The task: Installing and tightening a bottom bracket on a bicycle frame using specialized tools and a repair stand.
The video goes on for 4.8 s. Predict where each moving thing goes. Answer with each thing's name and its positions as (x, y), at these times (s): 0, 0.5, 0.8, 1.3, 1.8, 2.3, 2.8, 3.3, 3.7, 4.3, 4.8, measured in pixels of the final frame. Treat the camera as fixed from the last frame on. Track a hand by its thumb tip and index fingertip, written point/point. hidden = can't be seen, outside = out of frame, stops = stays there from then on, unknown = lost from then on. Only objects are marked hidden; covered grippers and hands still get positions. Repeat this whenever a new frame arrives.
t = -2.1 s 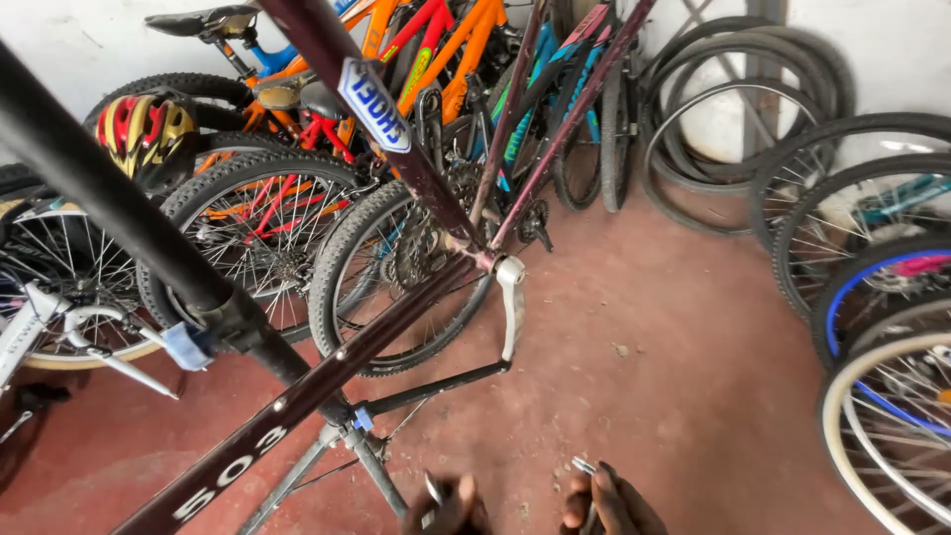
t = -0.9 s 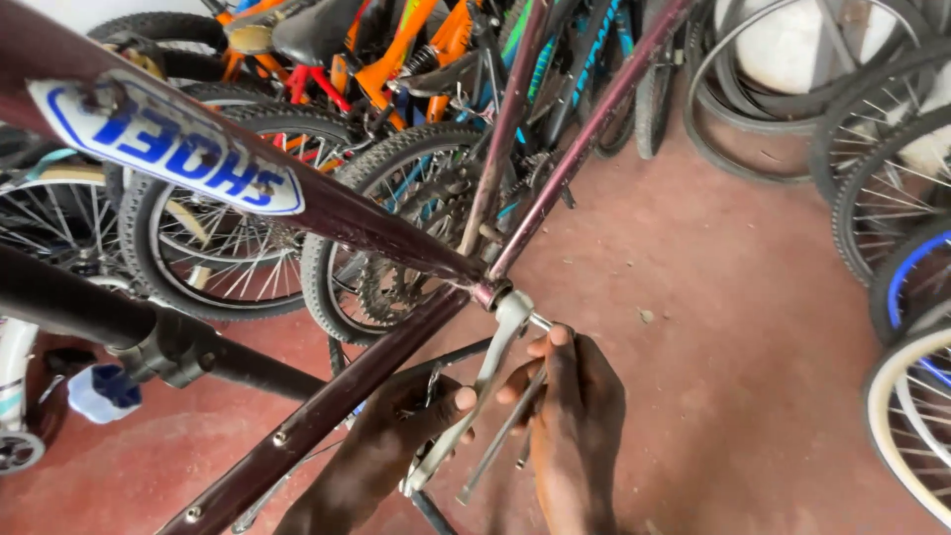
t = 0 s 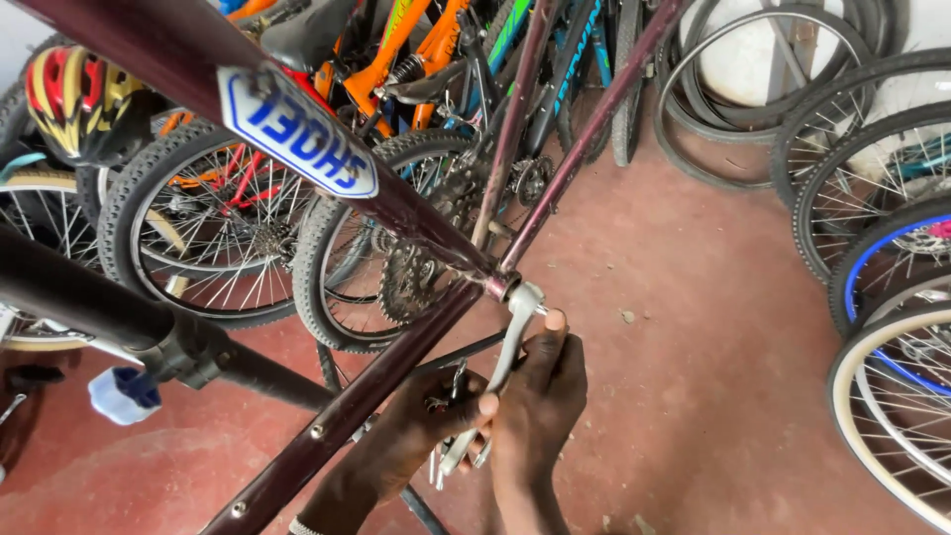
silver crank arm: (496, 374) (488, 368) (479, 360) (482, 361) (485, 371) (498, 366) (541, 282) stops
long L-shaped socket wrench: (487, 446) (533, 303) (537, 325) (508, 361) (583, 342) (609, 351) (566, 330) (576, 334) (586, 334) (589, 329) (591, 339)
single dark hex key: hidden hidden hidden hidden hidden (610, 405) (609, 439) (611, 493) (667, 405) (685, 434) (689, 441)
hex key set in red holder: (450, 392) (444, 393) (449, 392) (436, 393) (433, 474) (489, 495) (530, 428) (541, 394) (548, 383) stops
left hand: (498, 400)/(479, 417) (501, 420)/(487, 406) (475, 422)/(456, 423) (488, 378)/(446, 421) (451, 357)/(470, 378) (439, 391)/(475, 444) (531, 341)/(549, 339) (539, 311)/(549, 296) (559, 308)/(564, 297) (551, 301)/(565, 295) (550, 303)/(565, 302)
right hand: (561, 322)/(527, 366) (577, 296)/(498, 330) (533, 303)/(483, 341) (532, 322)/(516, 334) (637, 348)/(623, 327) (686, 354)/(655, 352) (617, 347)/(580, 364) (651, 345)/(610, 385) (633, 372)/(630, 360) (663, 395)/(640, 363) (651, 383)/(642, 370)

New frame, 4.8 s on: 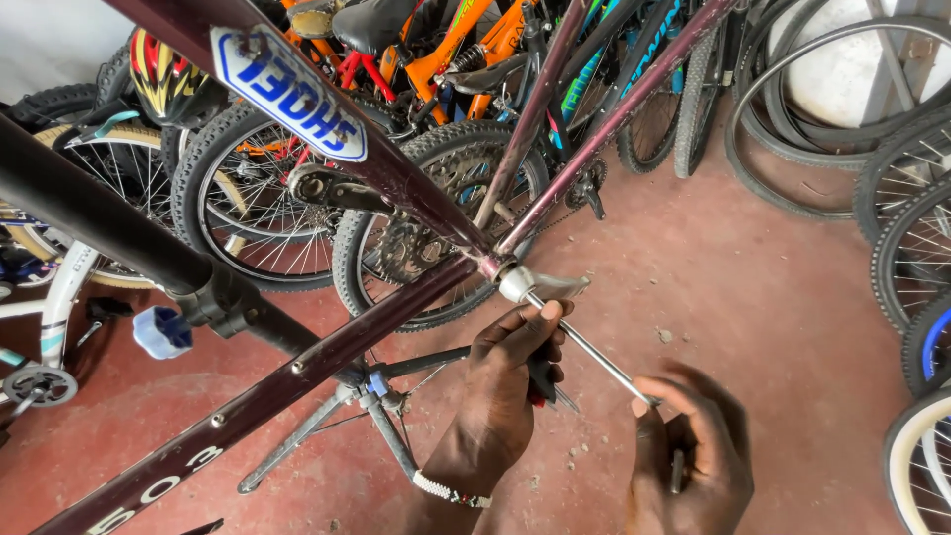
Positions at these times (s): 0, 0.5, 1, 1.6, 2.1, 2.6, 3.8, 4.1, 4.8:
long L-shaped socket wrench: (591, 351) (595, 347) (588, 352) (578, 361) (581, 361) (579, 356) (580, 361) (584, 373) (568, 367)
single dark hex key: (676, 471) (700, 473) (672, 425) (642, 375) (625, 343) (628, 344) (618, 339) (607, 340) (604, 347)
hex key set in red holder: (544, 386) (560, 402) (551, 404) (532, 397) (536, 397) (534, 392) (528, 392) (525, 388) (521, 382)
left hand: (554, 308)/(572, 309) (579, 329)/(557, 330) (573, 338)/(580, 323) (567, 331)/(552, 345) (565, 333)/(556, 335) (560, 326)/(550, 327) (564, 327)/(557, 338) (556, 333)/(556, 336) (540, 322)/(542, 312)
right hand: (647, 405)/(638, 389) (642, 391)/(655, 387) (641, 373)/(608, 385) (584, 389)/(598, 415) (564, 388)/(597, 377) (573, 386)/(602, 384) (552, 369)/(591, 386) (568, 362)/(553, 385) (565, 356)/(566, 379)

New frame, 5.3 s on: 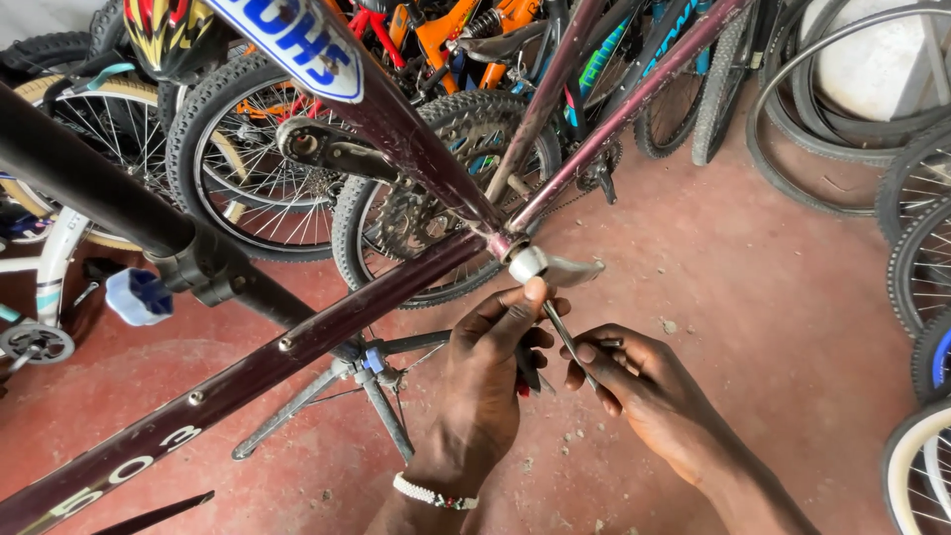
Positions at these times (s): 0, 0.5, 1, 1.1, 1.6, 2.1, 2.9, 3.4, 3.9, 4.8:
long L-shaped socket wrench: (569, 342) (640, 347) (722, 417) (755, 477) outside hidden outside outside outside outside
single dark hex key: (644, 384) (673, 431) (744, 431) (780, 498) outside hidden hidden hidden hidden hidden
hex key set in red holder: (528, 374) (543, 388) (617, 468) (653, 529) outside hidden outside outside outside outside
small crank bolt: (538, 288) (558, 314) (641, 391) (670, 438) outside outside hidden hidden hidden hidden
left hand: (536, 287)/(564, 310) (574, 325)/(566, 311) (661, 407)/(645, 398) (696, 463)/(680, 446) outside outside outside outside outside outside
right hand: (580, 345)/(563, 369) (628, 337)/(599, 354) (674, 416)/(648, 384) (703, 470)/(678, 427) outside outside outside outside outside unknown

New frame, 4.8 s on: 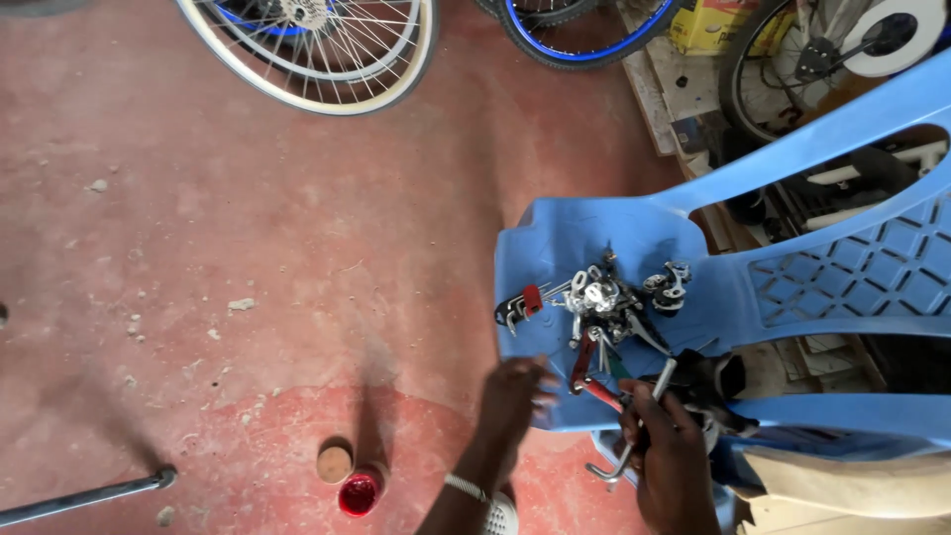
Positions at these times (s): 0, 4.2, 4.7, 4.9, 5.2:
long L-shaped socket wrench: (642, 416) hidden hidden hidden outside
left hand: (546, 359)/(551, 368) outside outside outside outside

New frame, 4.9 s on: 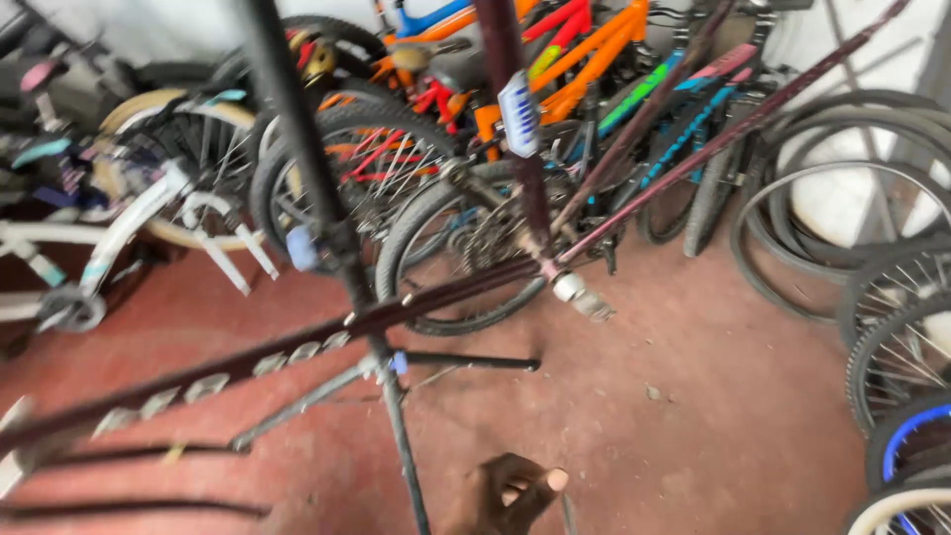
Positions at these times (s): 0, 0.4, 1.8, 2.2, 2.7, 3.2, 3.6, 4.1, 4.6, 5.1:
left hand: (561, 467)/(553, 481) outside outside outside outside outside outside outside outside outside

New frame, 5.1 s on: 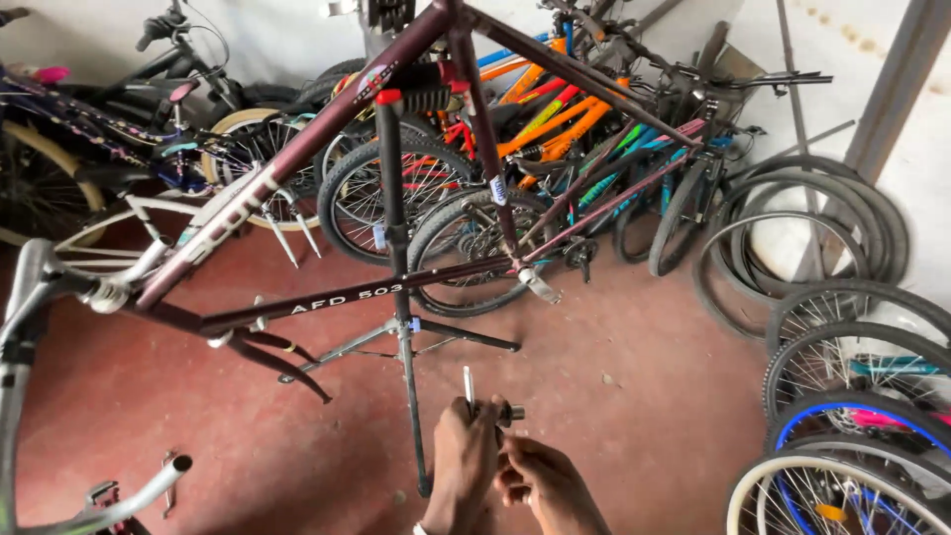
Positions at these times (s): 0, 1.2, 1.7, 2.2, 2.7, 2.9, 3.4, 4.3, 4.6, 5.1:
maroon bicycle frame: (490, 178) (490, 178) (483, 154) (478, 146) (463, 109) (440, 105) (391, 115) (384, 109) (379, 118) (301, 131)
long L-shaped socket wrench: (470, 394) (552, 297) (419, 188) (325, 110) (277, 154) (260, 159) (244, 175) (214, 205) hidden hidden
ratchet wrench with socket: (502, 419) (580, 268) (525, 263) (500, 227) (536, 156) (536, 146) (481, 89) (556, 178) (554, 164) (511, 148)
left hand: (496, 399)/(500, 427) (570, 289)/(582, 316) (435, 183)/(436, 211) (350, 119)/(319, 138) (303, 152)/(292, 172) (294, 147)/(301, 188) (239, 189)/(264, 215) (231, 176)/(213, 211) (192, 152)/(219, 180) (84, 187)/(134, 216)
right hand: (512, 448)/(496, 452) (585, 239)/(569, 253) (525, 215)/(526, 232) (509, 202)/(489, 197) (541, 109)/(537, 109) (540, 90)/(538, 93) (460, 64)/(464, 89) (567, 136)/(563, 137) (560, 100)/(544, 98) (494, 106)/(472, 111)

